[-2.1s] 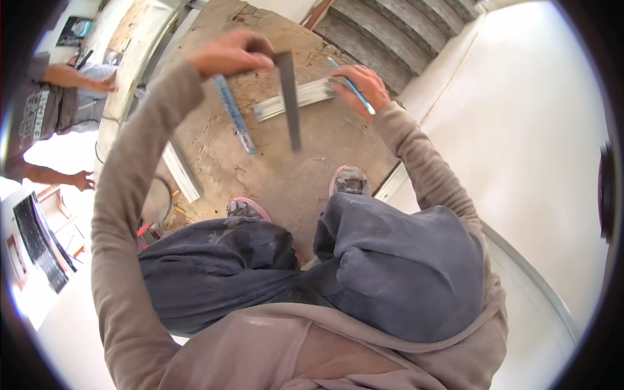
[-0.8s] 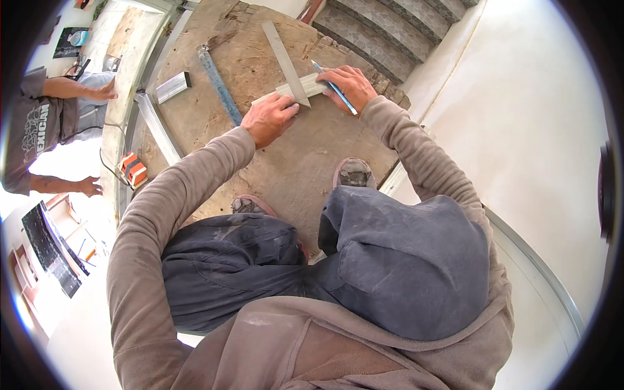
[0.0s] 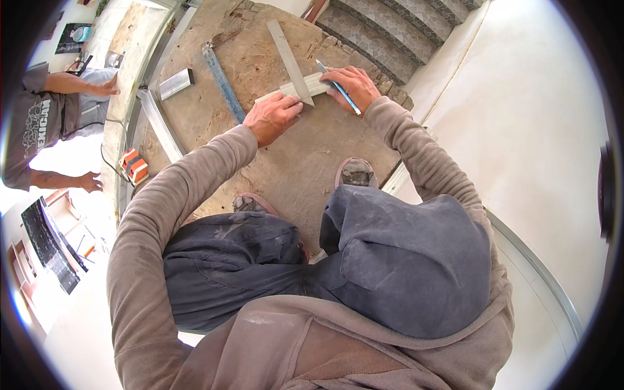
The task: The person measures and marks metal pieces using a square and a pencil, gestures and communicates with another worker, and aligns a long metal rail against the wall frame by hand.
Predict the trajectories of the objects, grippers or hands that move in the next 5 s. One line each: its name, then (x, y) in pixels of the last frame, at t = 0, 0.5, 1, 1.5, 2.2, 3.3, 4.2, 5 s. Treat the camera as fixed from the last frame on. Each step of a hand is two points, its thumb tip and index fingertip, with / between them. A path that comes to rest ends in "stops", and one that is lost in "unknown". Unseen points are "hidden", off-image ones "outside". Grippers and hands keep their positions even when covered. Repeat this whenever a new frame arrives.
steel try square: (291, 63) (289, 62) (291, 64) (289, 63) (288, 63) (235, 124) (209, 140) (209, 140)
notched rectangular metal tube piece: (293, 91) (293, 91) (295, 91) (296, 90) (296, 90) (313, 77) outside (154, 25)
blue pencil: (339, 88) (339, 87) (340, 88) (337, 110) (333, 105) (371, 57) hidden hidden
left hand: (295, 118)/(300, 105) (295, 116)/(300, 105) (296, 116)/(301, 107) (296, 118)/(301, 106) (296, 117)/(301, 106) (237, 170)/(235, 165) unknown
right hand: (334, 88)/(326, 76) (334, 88)/(325, 76) (333, 89)/(327, 77) (325, 102)/(321, 92) (323, 98)/(319, 91) (337, 57)/(343, 62) unknown

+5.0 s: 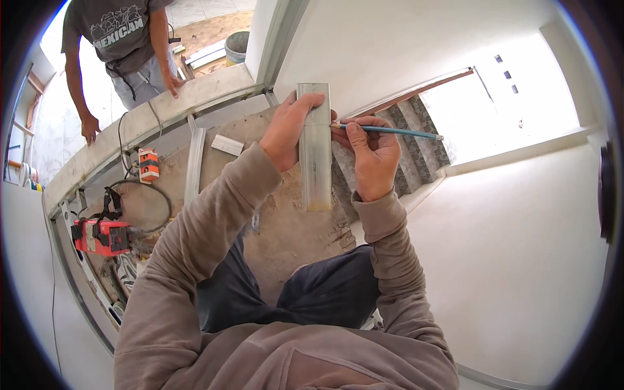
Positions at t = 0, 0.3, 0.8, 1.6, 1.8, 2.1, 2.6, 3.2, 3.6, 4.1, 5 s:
notched rectangular metal tube piece: (315, 146) (310, 147) (307, 146) (301, 144) (303, 146) (300, 143) (302, 147) (298, 86) (348, 101) (311, 95) (322, 106)
blue pencil: (388, 130) (384, 126) (383, 128) (378, 134) (379, 121) (379, 127) (380, 121) (421, 107) (392, 100) (422, 119) (403, 127)
left hand: (318, 92)/(328, 104) (313, 91)/(321, 102) (309, 91)/(315, 99) (304, 89)/(309, 97) (305, 88)/(308, 94) (302, 85)/(306, 93) (305, 93)/(307, 95) (318, 94)/(311, 63) (329, 126)/(343, 88) (318, 111)/(327, 104) (332, 132)/(332, 109)
right hand: (354, 123)/(358, 119) (345, 121)/(351, 116) (340, 124)/(348, 119) (333, 129)/(340, 126) (335, 121)/(342, 118) (332, 129)/(339, 126) (334, 123)/(340, 122) (398, 117)/(386, 117) (367, 122)/(355, 129) (412, 116)/(385, 116) (364, 118)/(367, 115)

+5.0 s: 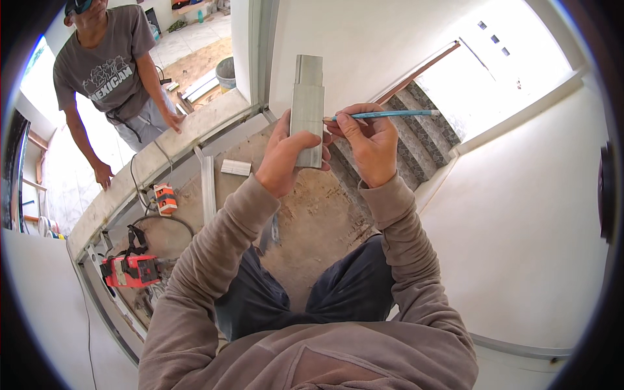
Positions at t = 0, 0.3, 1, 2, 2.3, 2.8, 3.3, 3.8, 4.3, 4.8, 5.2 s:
notched rectangular metal tube piece: (307, 113) (306, 113) (313, 119) (309, 119) (306, 117) (293, 105) (257, 92) (245, 89) (247, 89) (235, 92) (209, 104)
blue pencil: (383, 114) (382, 114) (390, 101) (384, 114) (380, 110) (368, 135) (343, 140) (300, 100) (292, 94) (314, 109) (302, 127)
left hand: (317, 135)/(315, 114) (317, 135)/(314, 113) (320, 142)/(320, 117) (318, 140)/(316, 118) (316, 141)/(315, 119) (290, 122)/(299, 102) (267, 107)/(258, 91) (261, 115)/(238, 101) (264, 117)/(240, 100) (253, 115)/(227, 102) (229, 121)/(203, 114)
right hand: (344, 115)/(346, 112) (344, 115)/(346, 112) (351, 98)/(353, 96) (345, 116)/(347, 115) (340, 111)/(344, 108) (348, 111)/(343, 104) (324, 116)/(316, 108) (280, 89)/(277, 95) (272, 87)/(275, 85) (293, 102)/(291, 102) (288, 125)/(291, 124)

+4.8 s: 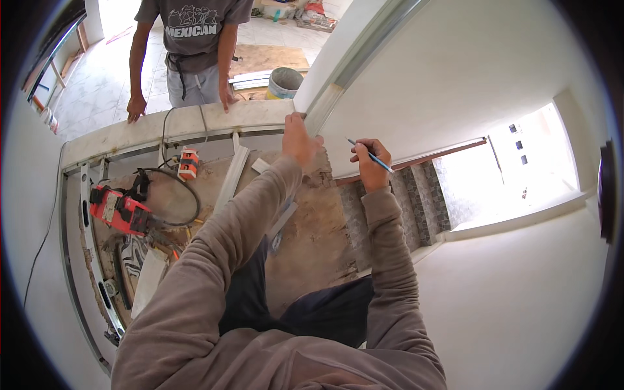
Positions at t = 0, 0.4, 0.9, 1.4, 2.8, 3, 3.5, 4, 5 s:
notched rectangular metal tube piece: (323, 110) (289, 105) (293, 119) (284, 115) (248, 65) stops
blue pencil: (371, 156) (351, 164) (308, 112) (293, 102) (364, 159) (350, 156) (342, 163) (352, 165) (358, 162)
left hand: (317, 135)/(302, 112) (291, 128)/(272, 110) (278, 133)/(280, 119) (272, 131)/(274, 118) (349, 180)/(374, 168) (354, 378)/(418, 360) (344, 381)/(402, 377) (279, 213)/(282, 196) (335, 207)/(338, 197)
right hand: (359, 143)/(356, 142) (341, 158)/(341, 158) (323, 116)/(321, 113) (310, 102)/(307, 100) (370, 171)/(369, 167) (358, 172)/(357, 169) (351, 175)/(350, 171) (357, 177)/(356, 174) (366, 180)/(364, 174)

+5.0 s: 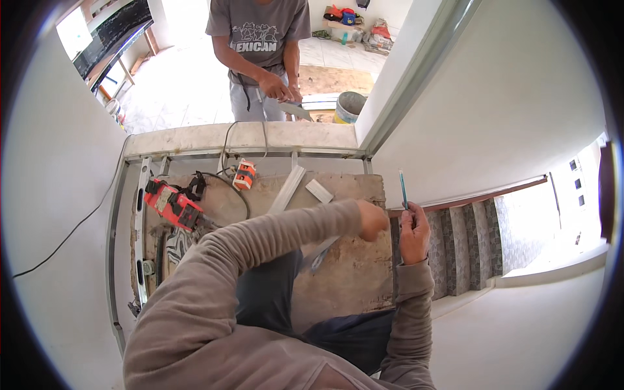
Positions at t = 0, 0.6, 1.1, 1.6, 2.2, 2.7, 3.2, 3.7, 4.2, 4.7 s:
blue pencil: (404, 193) (417, 202) (384, 208) (377, 214) hidden hidden (362, 196) (368, 213) (370, 205) (354, 219)
left hand: (375, 237)/(381, 227) (393, 304)/(397, 298) (400, 313)/(404, 312) (389, 312)/(387, 311) (369, 305)/(379, 303) (395, 322)/(410, 309) (403, 342)/(419, 328) (395, 339)/(414, 326) (393, 334)/(409, 323) (391, 338)/(401, 330)
right hand: (410, 212)/(409, 206) (417, 218)/(416, 213) (395, 225)/(393, 217) (387, 230)/(384, 224) (240, 243)/(241, 228) (265, 291)/(262, 277) (369, 223)/(364, 218) (380, 231)/(372, 223) (380, 226)/(371, 216) (365, 240)/(359, 234)

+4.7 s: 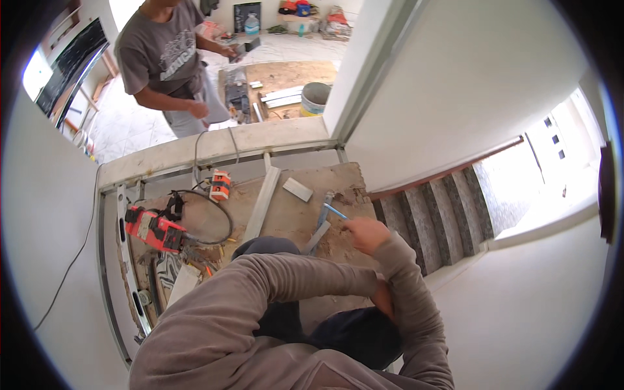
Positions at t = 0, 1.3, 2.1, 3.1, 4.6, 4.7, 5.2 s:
blue pencil: (336, 212) (137, 256) (76, 255) (422, 189) (427, 221) (432, 219) (425, 217)
left hand: (397, 321)/(405, 311) (394, 318)/(394, 297) (306, 270)/(308, 265) (399, 267)/(407, 264) (387, 282)/(391, 276) (382, 296)/(386, 289) (374, 291)/(379, 287)
right hand: (352, 231)/(344, 225) (210, 328)/(187, 303) (199, 310)/(179, 278) (408, 198)/(412, 186) (429, 216)/(421, 225) (428, 216)/(421, 224) (420, 214)/(415, 222)

